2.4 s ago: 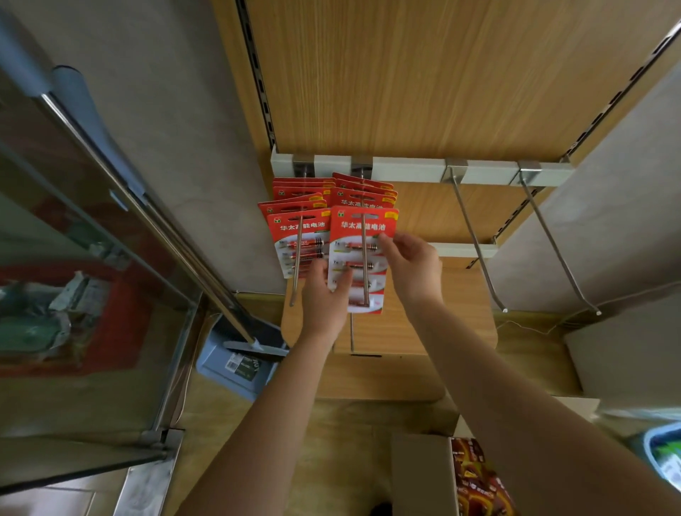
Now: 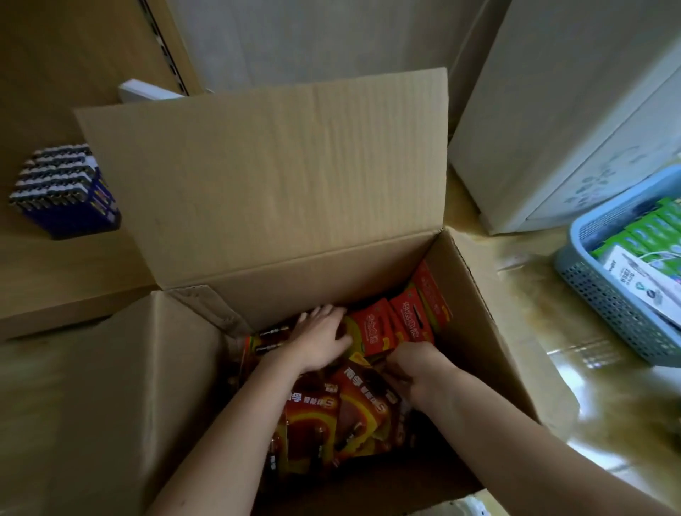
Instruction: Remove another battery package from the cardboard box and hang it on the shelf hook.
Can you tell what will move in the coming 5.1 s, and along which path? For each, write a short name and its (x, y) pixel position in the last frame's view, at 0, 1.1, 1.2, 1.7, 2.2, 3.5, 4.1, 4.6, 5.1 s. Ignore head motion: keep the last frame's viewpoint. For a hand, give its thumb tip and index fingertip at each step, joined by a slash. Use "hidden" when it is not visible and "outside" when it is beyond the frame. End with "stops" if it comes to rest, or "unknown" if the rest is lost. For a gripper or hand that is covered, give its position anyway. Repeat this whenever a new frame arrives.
yellow and red battery pack: (356, 335) (316, 349) (312, 333) hidden hidden hidden hidden hidden hidden
yellow and red battery pack: (408, 319) (377, 303) (382, 289) hidden hidden hidden outside stops
left hand: (352, 330)/(346, 303) (316, 328)/(313, 321) (311, 304)/(309, 299) unknown
right hand: (389, 357)/(386, 350) (385, 297)/(386, 299) (395, 285)/(399, 286) unknown

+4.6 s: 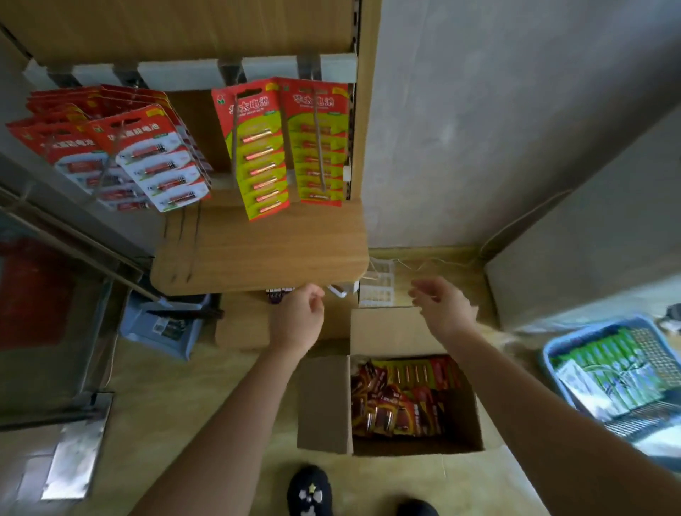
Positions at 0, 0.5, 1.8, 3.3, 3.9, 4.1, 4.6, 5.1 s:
dark red two-battery pack: hidden hidden (367, 401) (194, 382) outside outside outside outside
dark red two-battery pack: hidden hidden (402, 411) (362, 358) hidden outside outside outside
left hand: (315, 293)/(323, 289) (383, 390)/(385, 389) (380, 403)/(369, 404) (206, 402)/(201, 374) outside outside outside outside
right hand: (416, 288)/(412, 279) (443, 382)/(435, 380) (404, 409)/(407, 409) (385, 366)/(379, 348) unknown

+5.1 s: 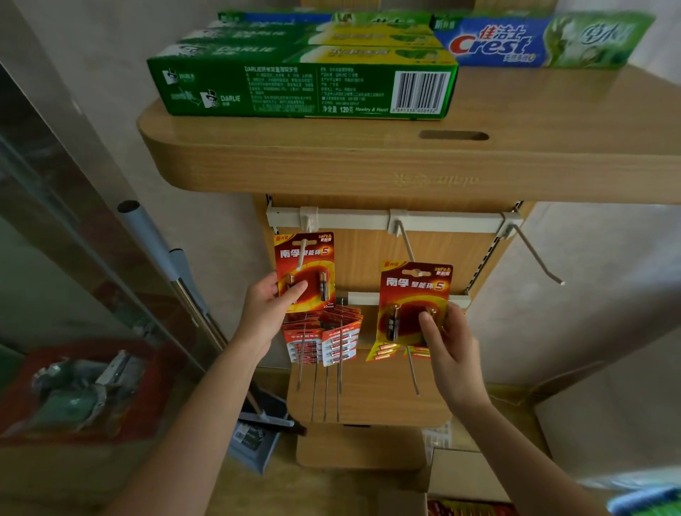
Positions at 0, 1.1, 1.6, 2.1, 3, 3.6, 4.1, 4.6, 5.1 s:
dark red two-battery pack: (305, 271) (309, 237) stops
dark red two-battery pack: (413, 304) (397, 243) stops
left hand: (306, 279)/(304, 269) (312, 330)/(310, 323) (441, 503)/(440, 504) outside outside outside outside (463, 515)/outside (475, 511)/(467, 511)
right hand: (421, 319)/(421, 299) (424, 356)/(429, 342) (525, 515)/(513, 496) outside outside outside outside outside/(529, 512) (605, 506)/(588, 497)

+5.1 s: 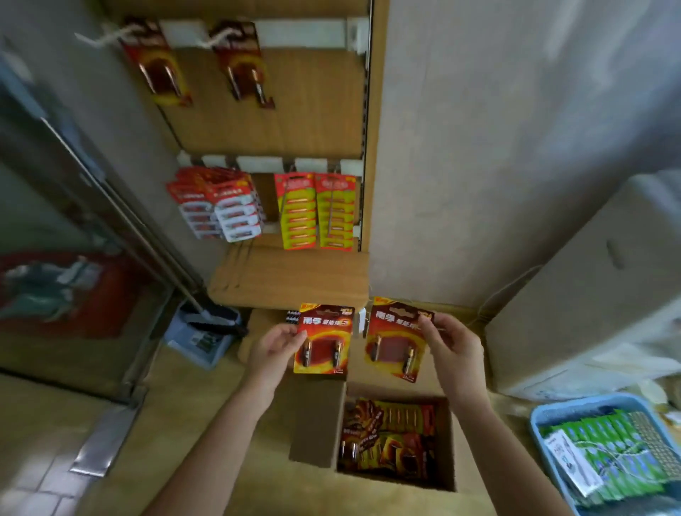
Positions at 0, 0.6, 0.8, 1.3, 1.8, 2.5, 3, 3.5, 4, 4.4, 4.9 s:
dark red two-battery pack: (323, 339) (132, 212) (90, 163) (97, 100) (113, 95) (141, 83) (156, 70) (153, 65) stops
dark red two-battery pack: (397, 338) (216, 199) (176, 144) (159, 79) (200, 85) (229, 85) (243, 69) stops
left hand: (306, 331)/(305, 335) (80, 194)/(90, 205) (37, 142)/(48, 153) (38, 66)/(60, 90) (65, 63)/(72, 79) (98, 53)/(107, 64) (115, 46)/(126, 61) (140, 127)/(153, 139) (286, 276)/(287, 286) (351, 369)/(354, 377) (365, 397)/(368, 398)
right hand: (422, 317)/(417, 317) (222, 140)/(234, 155) (176, 78)/(193, 103) (175, 17)/(163, 26) (210, 24)/(216, 40) (237, 35)/(246, 49) (246, 38)/(261, 50) (258, 144)/(249, 136) (384, 279)/(381, 274) (424, 375)/(419, 366) (398, 416)/(395, 410)

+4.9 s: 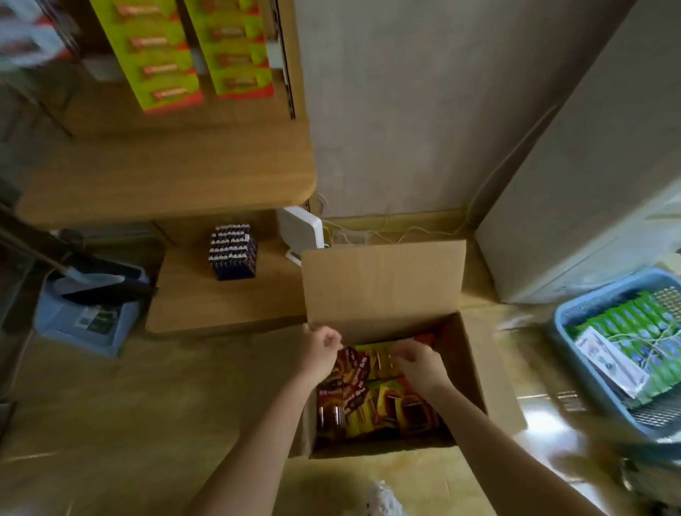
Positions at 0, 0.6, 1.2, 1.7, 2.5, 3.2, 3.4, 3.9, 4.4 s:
dark red two-battery pack: hidden hidden (356, 368) (351, 373) (341, 318) hidden hidden hidden hidden
dark red two-battery pack: hidden (353, 361) (406, 364) (414, 365) (403, 324) hidden hidden hidden hidden
left hand: (341, 336)/(345, 339) (342, 340)/(348, 336) (352, 368)/(359, 339) (343, 374)/(359, 349) (333, 312)/(331, 316) unknown
right hand: (396, 353)/(389, 347) (349, 358)/(355, 367) (417, 361)/(419, 361) (425, 364)/(426, 366) (420, 309)/(416, 312) unknown

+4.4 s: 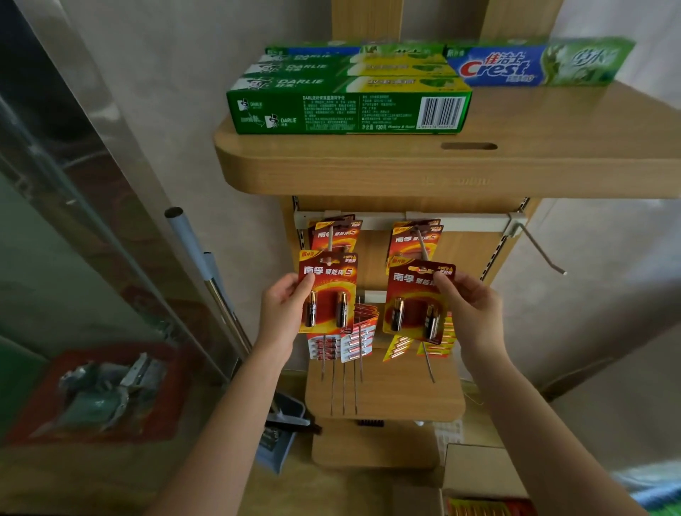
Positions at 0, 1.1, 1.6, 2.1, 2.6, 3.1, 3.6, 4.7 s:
dark red two-battery pack: (327, 291) (333, 250) (331, 244) stops
dark red two-battery pack: (417, 300) (412, 253) stops
dark red two-battery pack: hidden hidden hidden hidden hidden hidden outside (487, 509)
left hand: (312, 272)/(316, 278) (320, 239)/(323, 252) (361, 341)/(360, 342) (491, 491)/(491, 492) outside outside outside (475, 503)/(474, 507)
right hand: (440, 272)/(435, 272) (429, 235)/(432, 236) (459, 355)/(457, 344) outside/(556, 508) outside outside outside outside/(525, 514)

